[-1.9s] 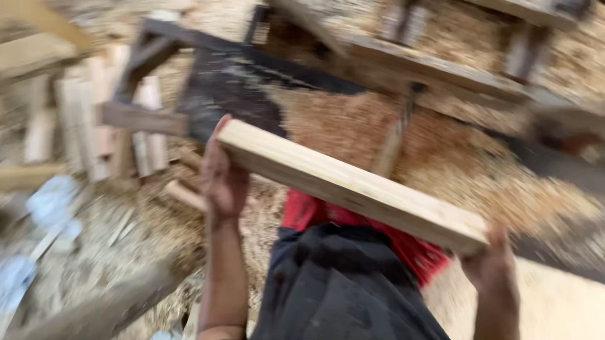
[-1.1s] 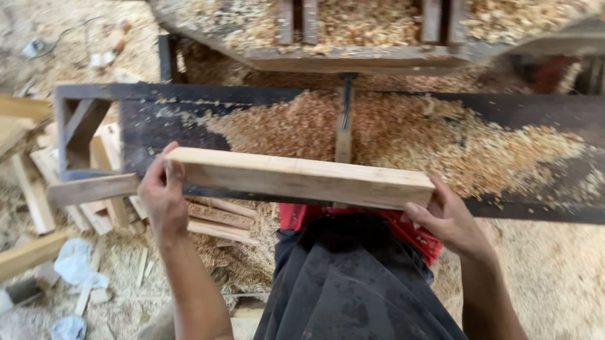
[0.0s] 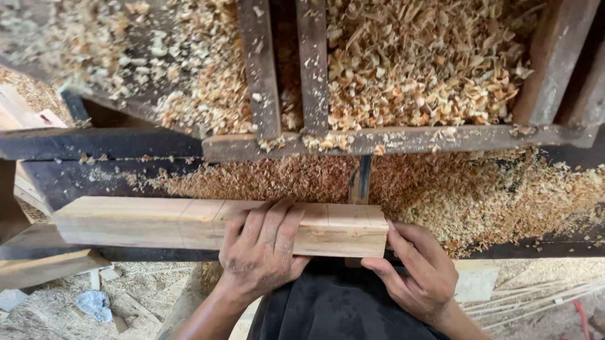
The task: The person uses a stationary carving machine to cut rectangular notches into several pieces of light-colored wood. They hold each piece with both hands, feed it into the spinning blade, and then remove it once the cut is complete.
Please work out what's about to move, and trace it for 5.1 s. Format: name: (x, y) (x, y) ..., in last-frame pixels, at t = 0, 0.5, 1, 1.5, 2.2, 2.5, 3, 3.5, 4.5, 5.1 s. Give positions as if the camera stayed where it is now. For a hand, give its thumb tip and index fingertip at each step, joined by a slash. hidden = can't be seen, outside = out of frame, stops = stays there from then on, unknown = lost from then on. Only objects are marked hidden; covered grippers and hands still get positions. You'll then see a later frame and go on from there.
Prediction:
light-colored wooden beam: (221, 227) (216, 214) (217, 213) (216, 205) (222, 215) (223, 216) (225, 210) (225, 205) (230, 208) (236, 214)
left hand: (303, 244)/(295, 202) (297, 231)/(292, 189) (295, 225)/(292, 184) (301, 211)/(292, 170) (310, 225)/(298, 190) (305, 226)/(300, 186) (306, 217)/(300, 177) (311, 214)/(299, 174) (315, 213)/(306, 177) (323, 228)/(313, 190)
right hand: (362, 261)/(388, 228) (364, 248)/(390, 216) (365, 244)/(391, 214) (368, 226)/(393, 198) (376, 240)/(399, 214) (372, 245)/(397, 214) (375, 236)/(400, 207) (381, 225)/(402, 200) (382, 238)/(407, 210) (386, 238)/(410, 214)

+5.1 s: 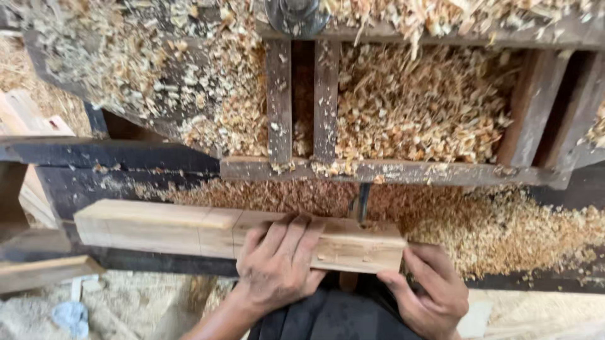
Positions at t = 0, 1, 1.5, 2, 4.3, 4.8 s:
light-colored wooden beam: (238, 234) (247, 228) (251, 236) (255, 236) (392, 262) (406, 322)
left hand: (322, 253)/(314, 216) (328, 233)/(317, 199) (327, 257)/(325, 219) (334, 250)/(330, 213) unknown
right hand: (381, 267)/(404, 245) (391, 257)/(413, 234) (388, 267)/(411, 246) (396, 271)/(419, 245) (387, 278)/(397, 242) outside/(417, 283)

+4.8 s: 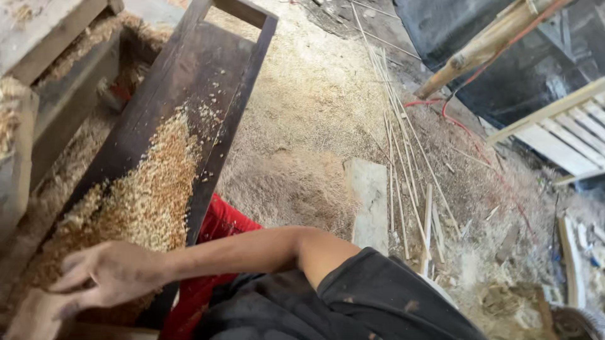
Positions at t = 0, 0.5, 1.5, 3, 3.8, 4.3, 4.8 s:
light-colored wooden beam: (36, 319) outside outside outside outside outside outside
right hand: (22, 335)/outside (39, 313)/(36, 292) (115, 314)/(91, 282) (107, 283)/(86, 256) (95, 289)/(83, 271) (152, 299)/(108, 283) (170, 268)/(133, 248)

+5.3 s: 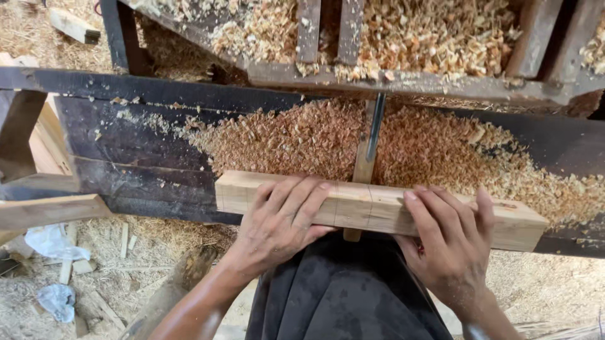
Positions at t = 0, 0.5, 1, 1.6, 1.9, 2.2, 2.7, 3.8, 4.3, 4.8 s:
light-colored wooden beam: (378, 209) (381, 196) (381, 191) (382, 182) (387, 169) (383, 196) (390, 191) (401, 163) (398, 191) (398, 187)
left hand: (321, 229)/(314, 183) (292, 200)/(294, 156) (292, 192)/(291, 154) (291, 183)/(291, 144) (285, 180)/(290, 132) (287, 209)/(290, 171) (303, 193)/(301, 152) (308, 182)/(297, 145) (305, 205)/(308, 158) (305, 195)/(308, 153)
right hand: (393, 233)/(410, 199) (412, 212)/(414, 184) (415, 209)/(415, 182) (419, 199)/(416, 169) (418, 187)/(420, 155) (410, 207)/(414, 180) (422, 205)/(422, 177) (423, 174)/(422, 145) (436, 208)/(432, 180) (434, 204)/(433, 178)

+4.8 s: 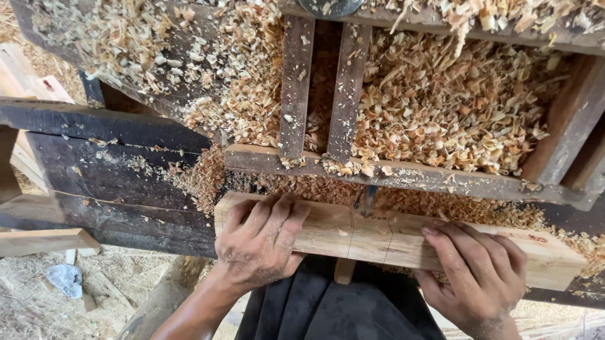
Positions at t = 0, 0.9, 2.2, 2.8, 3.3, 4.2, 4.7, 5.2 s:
light-colored wooden beam: (393, 238) (407, 228) (405, 237) (420, 217) (383, 230) (385, 214) (392, 208) (391, 277)
left hand: (295, 237)/(300, 197) (309, 245)/(298, 211) (305, 238)/(310, 198) (315, 229)/(307, 192) (291, 243)/(285, 202) (287, 218)/(292, 181) (298, 219)/(299, 176) (288, 283)/(261, 253)
right hand: (430, 253)/(431, 230) (430, 234)/(431, 210) (447, 252)/(447, 228) (442, 224)/(448, 201) (419, 236)/(418, 214) (427, 222)/(432, 200) (420, 219)/(432, 188) (389, 276)/(428, 282)

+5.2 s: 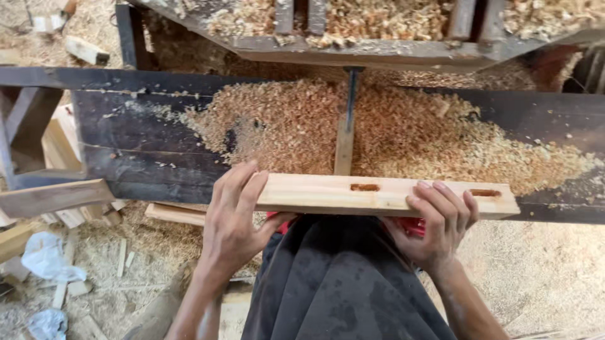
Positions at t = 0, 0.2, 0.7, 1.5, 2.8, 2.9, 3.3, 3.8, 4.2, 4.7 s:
light-colored wooden beam: (378, 195) (389, 202) (396, 202) (463, 172) (452, 146) (453, 145) (458, 138) (463, 153) (462, 150) (455, 148)
left hand: (288, 215)/(263, 172) (287, 218)/(265, 179) (283, 222)/(258, 181) (336, 188)/(318, 164) (335, 168)/(321, 148) (335, 165)/(321, 144) (336, 152)/(320, 133) (334, 167)/(319, 143) (338, 176)/(323, 156) (340, 169)/(325, 150)
right hand: (379, 212)/(411, 200) (384, 219)/(422, 208) (397, 219)/(431, 203) (387, 198)/(398, 164) (394, 182)/(400, 156) (395, 181)/(400, 154) (399, 173)/(399, 140) (397, 178)/(396, 145) (398, 181)/(402, 151) (405, 179)/(405, 154)

